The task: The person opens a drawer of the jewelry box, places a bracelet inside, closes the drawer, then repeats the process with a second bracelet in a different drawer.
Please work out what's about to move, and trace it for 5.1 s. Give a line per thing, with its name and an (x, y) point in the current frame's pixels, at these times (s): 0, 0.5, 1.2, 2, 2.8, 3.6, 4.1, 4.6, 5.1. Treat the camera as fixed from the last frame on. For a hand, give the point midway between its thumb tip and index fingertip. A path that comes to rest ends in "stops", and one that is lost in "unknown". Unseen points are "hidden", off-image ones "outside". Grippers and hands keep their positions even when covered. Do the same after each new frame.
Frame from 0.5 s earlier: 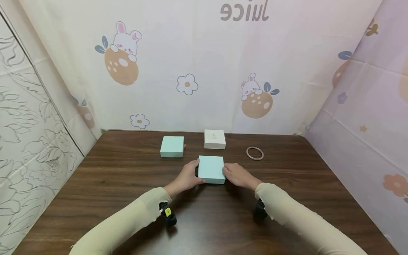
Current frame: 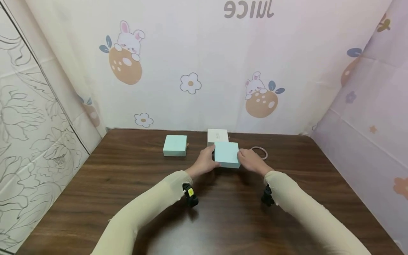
light blue jewelry box: (227, 154) (238, 142) (244, 133) (243, 136) stops
left hand: (224, 154) (238, 145) (245, 135) (241, 138) (240, 142) (219, 127) (183, 134) (171, 146) (174, 146)
right hand: (247, 156) (256, 144) (261, 134) (258, 139) (258, 140) (256, 136) (231, 136) (201, 145) (191, 148)

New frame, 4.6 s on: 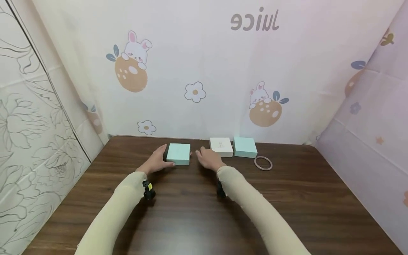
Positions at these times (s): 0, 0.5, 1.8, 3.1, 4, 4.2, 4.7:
mint green jewelry box: (178, 154) (178, 154) (190, 160) (206, 185) stops
left hand: (175, 154) (177, 154) (188, 162) (205, 187) (205, 183) stops
right hand: (205, 153) (195, 156) (209, 163) (226, 189) stops

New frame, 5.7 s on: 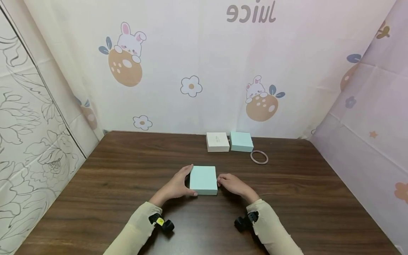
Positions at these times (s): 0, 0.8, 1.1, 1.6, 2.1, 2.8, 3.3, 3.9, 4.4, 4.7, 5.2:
right hand: (225, 183) (228, 184) (229, 184) (230, 184) (233, 184) (242, 184) (244, 185) (246, 185) (255, 175) (265, 167) (278, 157)

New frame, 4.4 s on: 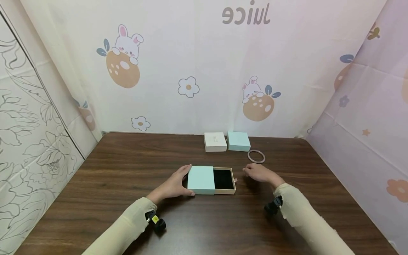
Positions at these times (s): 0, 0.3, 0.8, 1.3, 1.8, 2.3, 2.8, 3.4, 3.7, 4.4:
pale pink bangle bracelet: (256, 156) (256, 156) (256, 156) (257, 156) (256, 156) (256, 158) (258, 157) (256, 159) (253, 161) (233, 170)
right hand: (252, 173) (262, 165) (275, 156) (275, 157) (272, 162) (272, 163) (273, 163) (273, 163) (269, 164) (249, 171)

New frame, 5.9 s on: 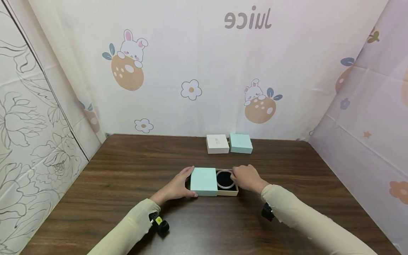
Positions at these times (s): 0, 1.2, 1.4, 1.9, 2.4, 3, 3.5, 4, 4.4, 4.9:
right hand: (242, 178) (242, 178) (246, 178) (246, 185) (241, 184) (238, 184) (233, 184) stops

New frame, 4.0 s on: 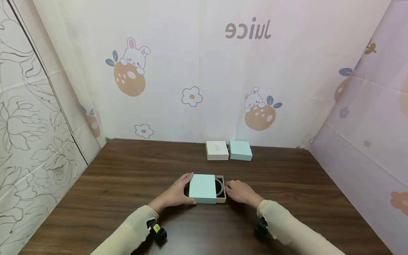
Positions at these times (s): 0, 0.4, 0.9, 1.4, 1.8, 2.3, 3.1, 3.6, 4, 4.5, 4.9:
mint green jewelry box: (203, 188) (203, 188) (203, 188) (203, 188) (203, 188) (203, 188) (203, 187) (202, 184) (198, 174) (196, 159) (192, 151)
left hand: (201, 187) (201, 187) (201, 187) (201, 187) (201, 187) (201, 187) (201, 187) (200, 183) (197, 173) (194, 160) (193, 152)
right hand: (232, 192) (231, 192) (230, 192) (228, 192) (226, 192) (224, 192) (224, 190) (221, 186) (217, 175) (213, 162) (211, 155)

